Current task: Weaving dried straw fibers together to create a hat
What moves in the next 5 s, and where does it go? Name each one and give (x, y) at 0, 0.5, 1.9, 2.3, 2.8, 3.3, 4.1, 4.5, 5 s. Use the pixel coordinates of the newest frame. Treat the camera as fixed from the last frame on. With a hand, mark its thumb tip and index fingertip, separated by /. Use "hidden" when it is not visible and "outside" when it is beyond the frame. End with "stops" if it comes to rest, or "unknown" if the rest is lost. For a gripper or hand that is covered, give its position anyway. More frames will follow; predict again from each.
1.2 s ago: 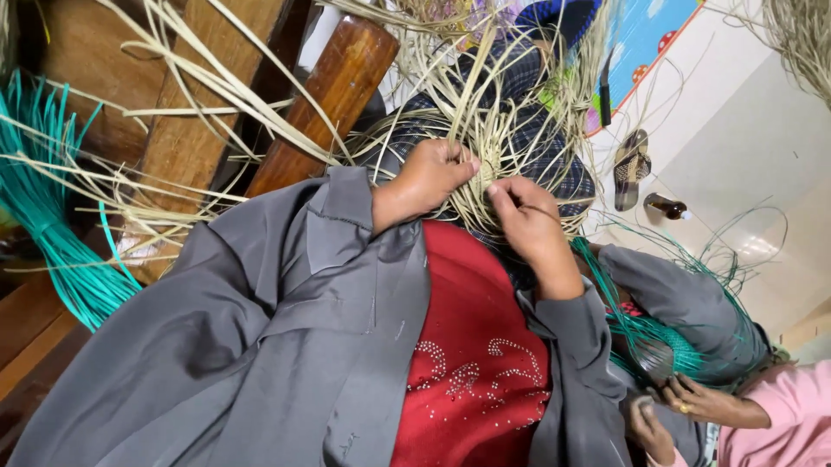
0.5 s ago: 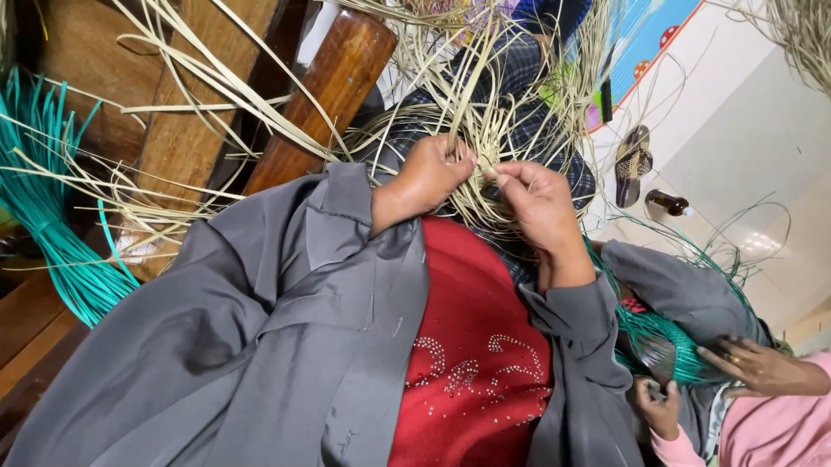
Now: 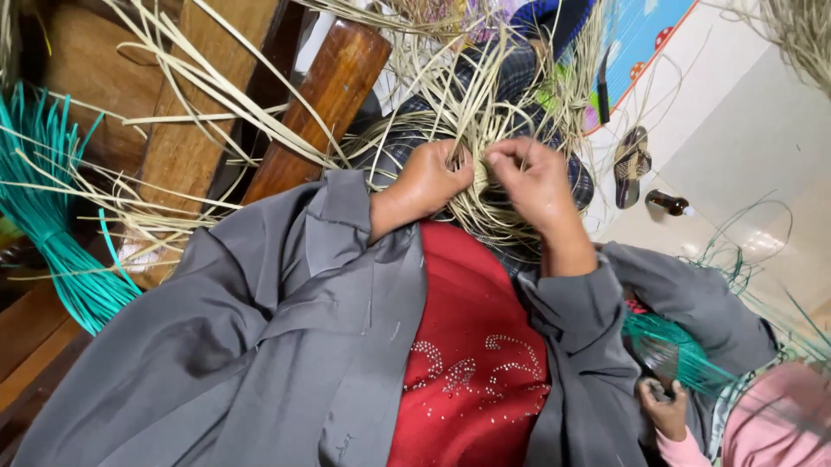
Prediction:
partly woven straw hat: (480, 171) (477, 167) (476, 165) (477, 163) (474, 164) (469, 169) (460, 161) (465, 163) (469, 174)
left hand: (475, 167)/(470, 168) (474, 168)/(471, 168) (468, 163)/(463, 162) (458, 162)/(453, 161) (439, 178)/(441, 180) (435, 180)/(444, 173) (435, 184)/(442, 184) (435, 174)/(441, 176) (441, 174)/(446, 177)
right hand: (492, 155)/(489, 148) (482, 156)/(490, 151) (468, 191)/(473, 174) (470, 186)/(476, 179) (469, 183)/(475, 178) (473, 181)/(478, 177) (437, 170)/(439, 166) (446, 213)/(453, 212) (498, 219)/(497, 215)

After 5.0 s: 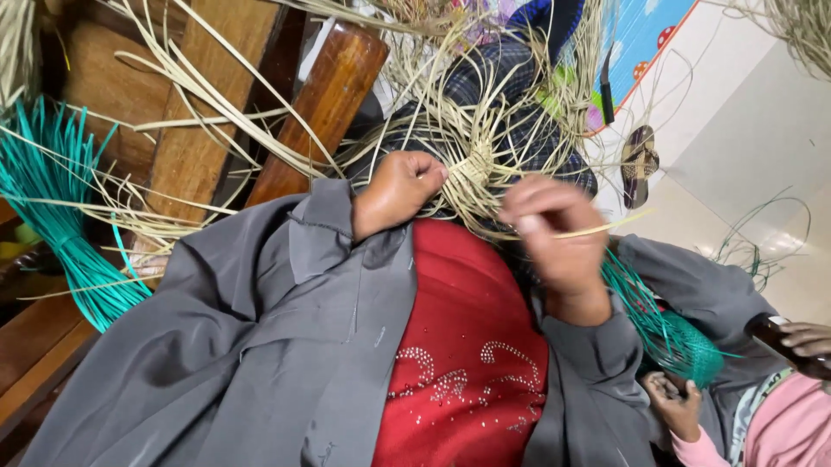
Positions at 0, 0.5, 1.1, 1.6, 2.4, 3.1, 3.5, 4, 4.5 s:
left hand: (444, 174)/(450, 177) (452, 175)/(459, 179) (455, 175)/(456, 176) (453, 172)/(457, 176) (453, 166)/(454, 174) (461, 175)/(454, 182) (457, 172)/(456, 173) (460, 170)/(459, 173) (464, 162)/(450, 171)
right hand: (499, 213)/(498, 209) (462, 194)/(461, 195) (483, 174)/(472, 154) (461, 170)/(455, 155) (507, 186)/(505, 183) (475, 167)/(462, 156) (479, 161)/(472, 153) (461, 170)/(460, 161) (469, 195)/(471, 196)

